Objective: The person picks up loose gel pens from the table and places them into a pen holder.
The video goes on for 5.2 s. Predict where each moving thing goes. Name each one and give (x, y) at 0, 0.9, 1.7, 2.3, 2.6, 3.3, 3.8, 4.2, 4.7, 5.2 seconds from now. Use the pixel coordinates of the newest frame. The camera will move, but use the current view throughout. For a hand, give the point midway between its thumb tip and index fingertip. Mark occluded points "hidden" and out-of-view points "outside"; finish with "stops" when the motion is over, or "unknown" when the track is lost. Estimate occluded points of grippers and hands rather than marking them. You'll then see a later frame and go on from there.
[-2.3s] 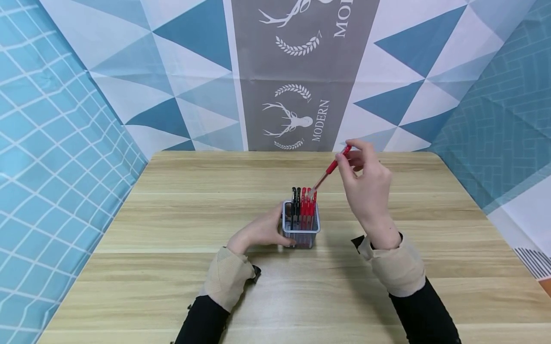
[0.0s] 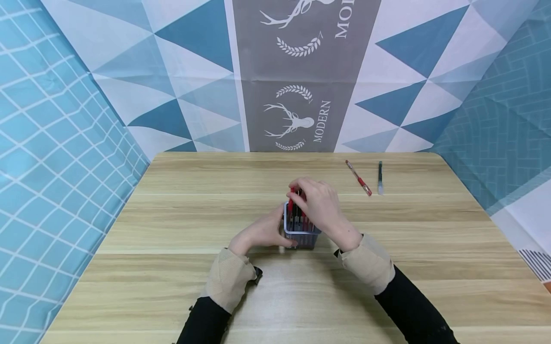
red gel pen: (358, 178) (358, 178) (358, 178) (358, 178) (358, 178) (360, 176) (361, 176) (360, 178) (359, 162) (355, 160)
right hand: (284, 191) (283, 191) (283, 192) (333, 159) (353, 166) (357, 184) (358, 184) (360, 185) (360, 165) (354, 152)

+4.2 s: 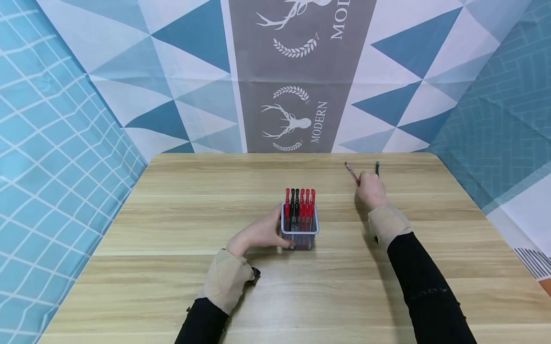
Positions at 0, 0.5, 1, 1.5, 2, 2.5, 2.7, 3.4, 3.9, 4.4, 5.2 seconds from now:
red gel pen: (356, 178) (353, 162) (349, 159) (339, 166) (339, 170) (331, 179) (319, 184) (293, 211) (290, 212) stops
right hand: (357, 185) (357, 165) (351, 152) (344, 149) (337, 142) (328, 151) (314, 160) (288, 197) (283, 202) (281, 198) (341, 159)

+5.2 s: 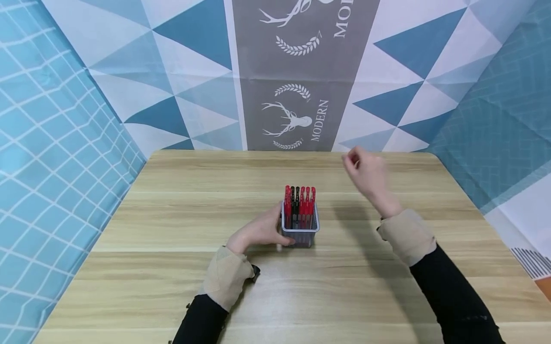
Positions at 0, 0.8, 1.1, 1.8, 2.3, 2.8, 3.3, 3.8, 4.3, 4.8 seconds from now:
dark pen with translucent cap: hidden (376, 175) (374, 175) (379, 173) (382, 170) (380, 163) (366, 165) (346, 168) (313, 196) (300, 212)
right hand: (343, 158) (377, 181) (372, 184) (379, 181) (386, 171) (388, 155) (376, 146) (356, 142) (311, 176) (293, 198)

